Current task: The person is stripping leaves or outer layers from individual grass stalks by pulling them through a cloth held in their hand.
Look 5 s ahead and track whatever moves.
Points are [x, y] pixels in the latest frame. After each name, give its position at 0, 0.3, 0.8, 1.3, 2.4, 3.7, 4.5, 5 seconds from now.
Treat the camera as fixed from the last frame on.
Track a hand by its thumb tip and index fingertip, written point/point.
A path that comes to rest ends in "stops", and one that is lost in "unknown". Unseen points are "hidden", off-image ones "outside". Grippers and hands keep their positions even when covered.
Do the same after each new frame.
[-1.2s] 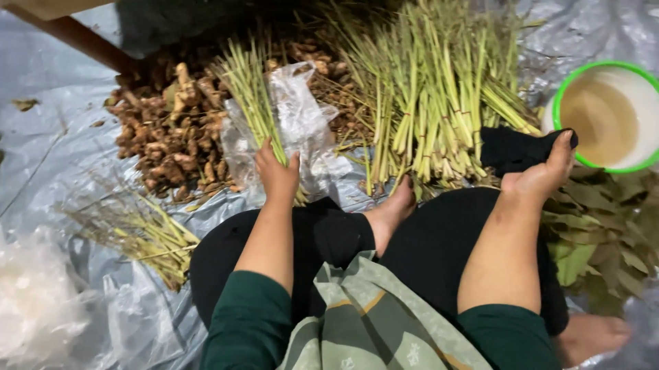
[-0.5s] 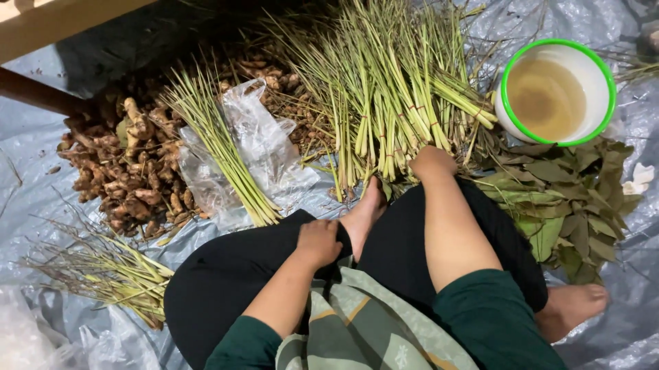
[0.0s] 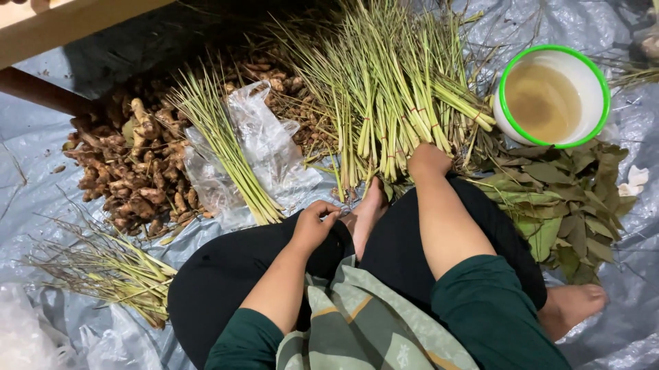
black cloth: hidden hidden hidden [381, 202] [349, 218] hidden [357, 223] [369, 190]
single lemongrass stalk: hidden hidden hidden [376, 156] [334, 169] [310, 159] [242, 181] [243, 166]
left hand: [339, 215]/[339, 211] [334, 211]/[332, 213] [323, 206]/[323, 206] [316, 202]/[318, 197] [339, 222]/[336, 212] [341, 228]/[333, 210] [289, 201]/[289, 200] [301, 204]/[286, 190]
right hand: [421, 155]/[424, 160] [412, 151]/[421, 153] [413, 144]/[425, 138] [375, 175]/[375, 173] [345, 202]/[341, 193] [333, 220]/[337, 213] [350, 192]/[346, 190] [386, 174]/[385, 166]

